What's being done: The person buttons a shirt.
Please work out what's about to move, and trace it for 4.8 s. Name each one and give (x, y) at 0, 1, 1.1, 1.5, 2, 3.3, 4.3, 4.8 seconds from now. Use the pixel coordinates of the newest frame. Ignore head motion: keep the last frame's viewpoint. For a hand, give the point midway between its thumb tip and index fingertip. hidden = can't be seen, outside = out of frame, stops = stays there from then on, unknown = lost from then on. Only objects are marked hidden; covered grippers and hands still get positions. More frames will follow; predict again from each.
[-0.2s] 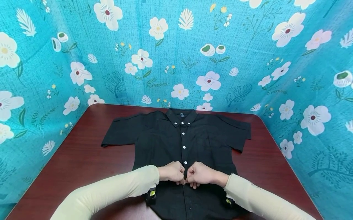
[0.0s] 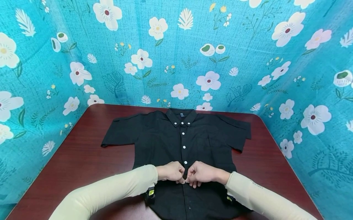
left hand: (185, 182) (185, 182) (185, 182) (185, 181) (185, 182) (186, 182) (185, 193) (188, 203)
right hand: (191, 184) (189, 183) (190, 183) (191, 183) (191, 184) (192, 183) (192, 202) (197, 205)

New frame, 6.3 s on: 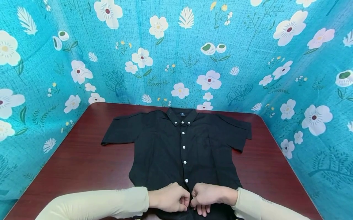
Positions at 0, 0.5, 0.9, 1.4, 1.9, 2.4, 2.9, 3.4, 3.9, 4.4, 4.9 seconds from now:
right hand: (197, 209) (196, 210) (197, 210) (196, 214) (193, 216) (193, 212) (191, 211) (189, 213) (189, 215) (190, 213) (190, 212)

